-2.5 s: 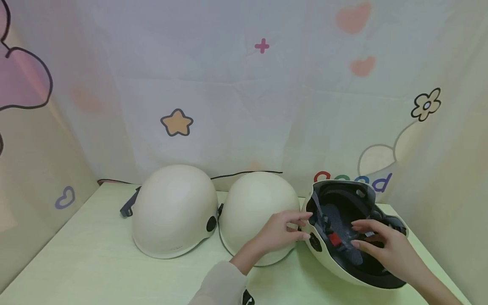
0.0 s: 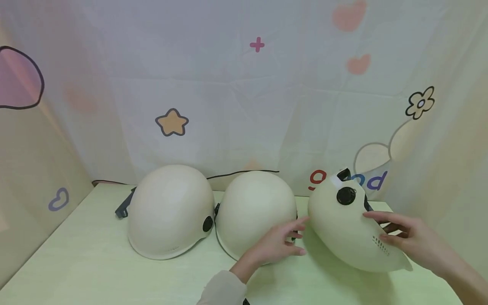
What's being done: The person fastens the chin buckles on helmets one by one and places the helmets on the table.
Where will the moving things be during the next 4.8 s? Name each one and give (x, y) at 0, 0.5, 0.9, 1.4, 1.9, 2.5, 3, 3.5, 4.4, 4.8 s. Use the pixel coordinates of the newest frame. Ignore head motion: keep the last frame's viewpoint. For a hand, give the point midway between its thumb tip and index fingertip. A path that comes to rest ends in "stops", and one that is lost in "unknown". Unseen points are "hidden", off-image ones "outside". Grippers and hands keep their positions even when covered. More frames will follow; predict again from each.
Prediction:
cream helmet with chin strap: (353, 225) (357, 225) (351, 225) (353, 224) (355, 223) (354, 226) (344, 224) (340, 221) stops
left hand: (306, 227) (316, 232) (318, 233) (317, 229) (315, 225) (316, 226) (315, 230) (315, 231) (304, 235) (282, 233)
right hand: (364, 219) (373, 215) (373, 213) (385, 214) (395, 221) (391, 231) (377, 237) (371, 234) (371, 232) (370, 226)

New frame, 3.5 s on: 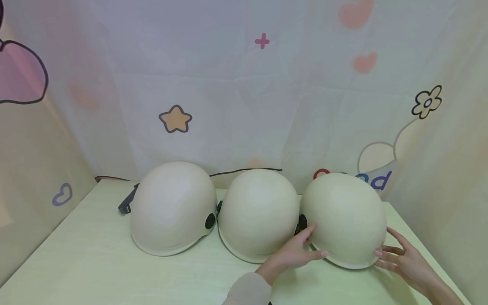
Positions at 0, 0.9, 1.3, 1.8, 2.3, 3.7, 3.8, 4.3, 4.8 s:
left hand: (318, 230) (307, 235) (285, 232) (245, 228) (228, 221) (229, 219) stops
right hand: (375, 234) (375, 233) (375, 226) (354, 228) (320, 235) (298, 230) stops

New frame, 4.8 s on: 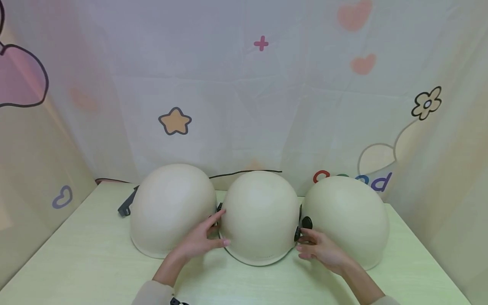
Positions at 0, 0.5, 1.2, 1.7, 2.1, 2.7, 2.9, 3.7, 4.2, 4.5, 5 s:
cream helmet with chin strap: (259, 218) (260, 218) (261, 213) (261, 205) (264, 204) (269, 198) (268, 199) (266, 209) (262, 210) (262, 212) (257, 207)
left hand: (231, 219) (232, 218) (231, 214) (240, 202) (245, 201) (260, 207) (259, 206) (249, 203) (239, 207) (237, 208) (231, 200)
right hand: (297, 232) (298, 230) (301, 218) (299, 208) (299, 202) (299, 184) (298, 181) (294, 191) (303, 217) (307, 220) (307, 221)

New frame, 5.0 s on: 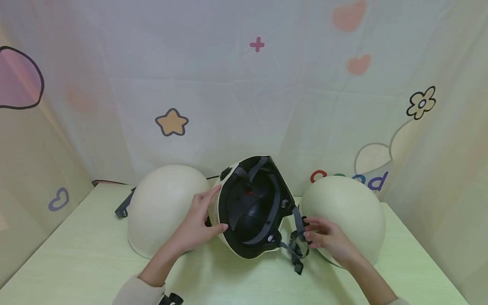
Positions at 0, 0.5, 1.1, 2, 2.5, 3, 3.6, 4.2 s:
cream helmet with chin strap: (254, 207) (256, 210) (252, 207) (258, 218) stops
left hand: (228, 201) (225, 207) (220, 206) (221, 207) (222, 210) stops
right hand: (304, 221) (299, 222) (296, 221) (304, 213) (307, 212) (310, 215) (320, 220) (318, 219)

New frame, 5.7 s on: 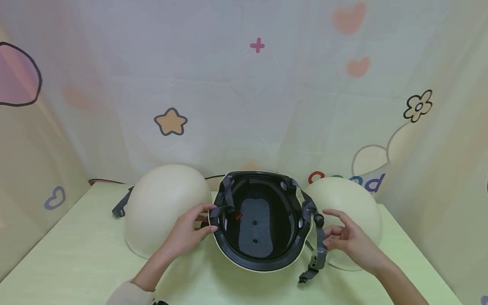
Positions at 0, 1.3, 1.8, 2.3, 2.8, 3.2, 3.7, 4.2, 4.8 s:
right hand: (319, 221) (315, 196) (319, 209) (318, 213) (310, 219) (299, 227) (298, 230) (296, 226) (294, 224)

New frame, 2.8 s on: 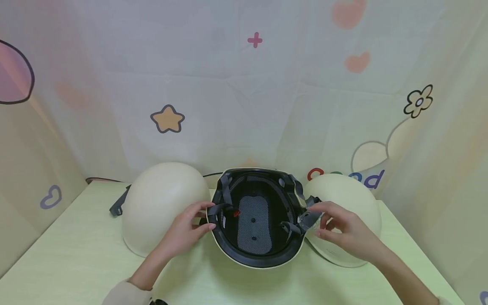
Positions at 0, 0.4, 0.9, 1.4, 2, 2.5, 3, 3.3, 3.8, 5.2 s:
left hand: (219, 211) (220, 210) (222, 210) (223, 209) (223, 209) (224, 210) (225, 208) (225, 208) (225, 208) (215, 199)
right hand: (310, 217) (299, 225) (298, 228) (295, 224) (294, 222) (294, 216) (296, 223) (298, 218) (298, 219) (288, 214)

